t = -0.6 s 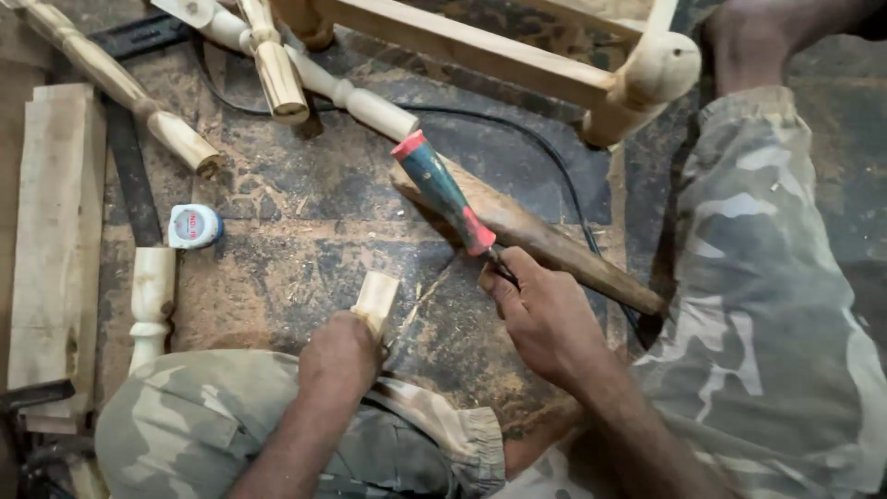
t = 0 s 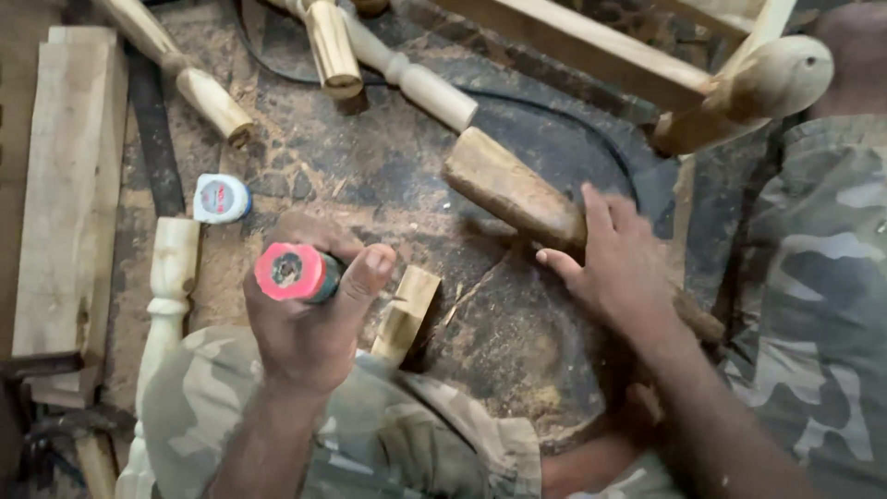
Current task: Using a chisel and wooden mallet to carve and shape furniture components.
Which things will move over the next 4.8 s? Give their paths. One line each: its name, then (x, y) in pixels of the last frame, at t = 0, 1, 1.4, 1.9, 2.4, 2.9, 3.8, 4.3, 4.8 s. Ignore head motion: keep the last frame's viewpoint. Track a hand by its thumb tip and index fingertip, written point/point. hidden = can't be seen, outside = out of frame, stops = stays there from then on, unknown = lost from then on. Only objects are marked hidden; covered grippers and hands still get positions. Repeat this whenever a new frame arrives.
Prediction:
chisel with red and green handle: (298, 273) (304, 334) (306, 352) (346, 295) (387, 236) (430, 174) (454, 192) (428, 171) (429, 192)
wooden club mallet: (561, 229) (460, 251) (482, 240) (454, 199) (620, 216) (597, 170) (693, 130) (685, 132) (599, 138)
left hand: (379, 261)/(354, 258) (391, 308)/(380, 307) (379, 322)/(382, 303) (387, 325)/(379, 301) (411, 343)/(401, 310) (479, 182)/(463, 194) (495, 200)/(472, 207) (469, 184)/(449, 189) (470, 197)/(453, 201)
right hand: (543, 256)/(583, 186) (510, 280)/(547, 114) (476, 296)/(472, 147) (468, 281)/(422, 224) (594, 338)/(593, 200) (620, 251)/(666, 147) (633, 166)/(706, 70) (653, 171)/(727, 104) (622, 203)/(649, 117)

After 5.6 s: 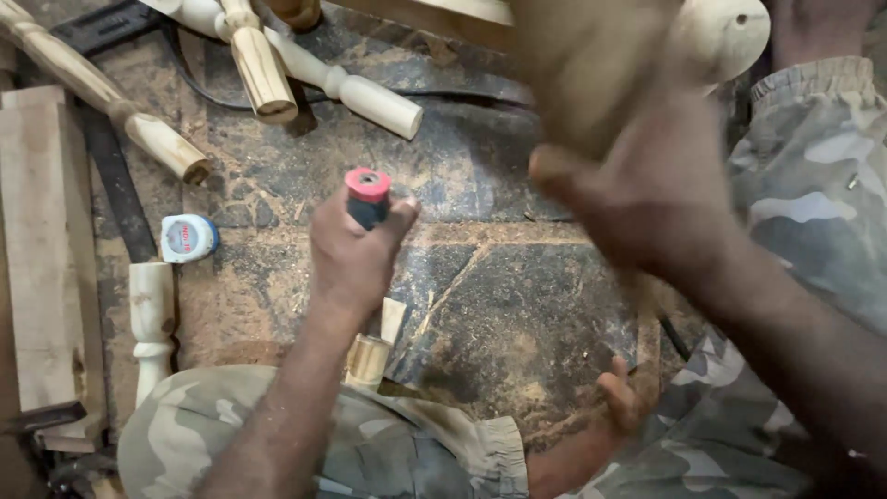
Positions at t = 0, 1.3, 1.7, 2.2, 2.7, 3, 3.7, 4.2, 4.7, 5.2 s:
chisel with red and green handle: (367, 211) hidden hidden (320, 398) (319, 400) (286, 384) (160, 425) (317, 339) (467, 226) (467, 225)
wooden club mallet: (596, 111) (322, 352) (364, 327) (352, 305) (401, 308) (513, 245) (553, 215) stops
turned wooden spindle with chiseled end: (371, 355) (371, 355) (371, 355) (371, 355) (371, 355) (371, 355) (371, 355) (371, 355) (321, 303) (82, 94)
left hand: (408, 206)/(393, 213) (337, 356)/(315, 333) (344, 364)/(312, 326) (379, 360)/(376, 344) (375, 361)/(347, 335) (344, 352)/(323, 356) (219, 356)/(198, 362) (358, 358)/(332, 319) (342, 286)/(307, 269) (168, 337)/(141, 332)
right hand: (549, 148)/(587, 79) (327, 390)/(278, 322) (380, 363)/(310, 323) (373, 422)/(358, 352) (442, 336)/(418, 283) (527, 290)/(500, 217) (422, 344)/(360, 334) (416, 374)/(405, 334) (514, 302)/(523, 282) (521, 298)/(533, 273)

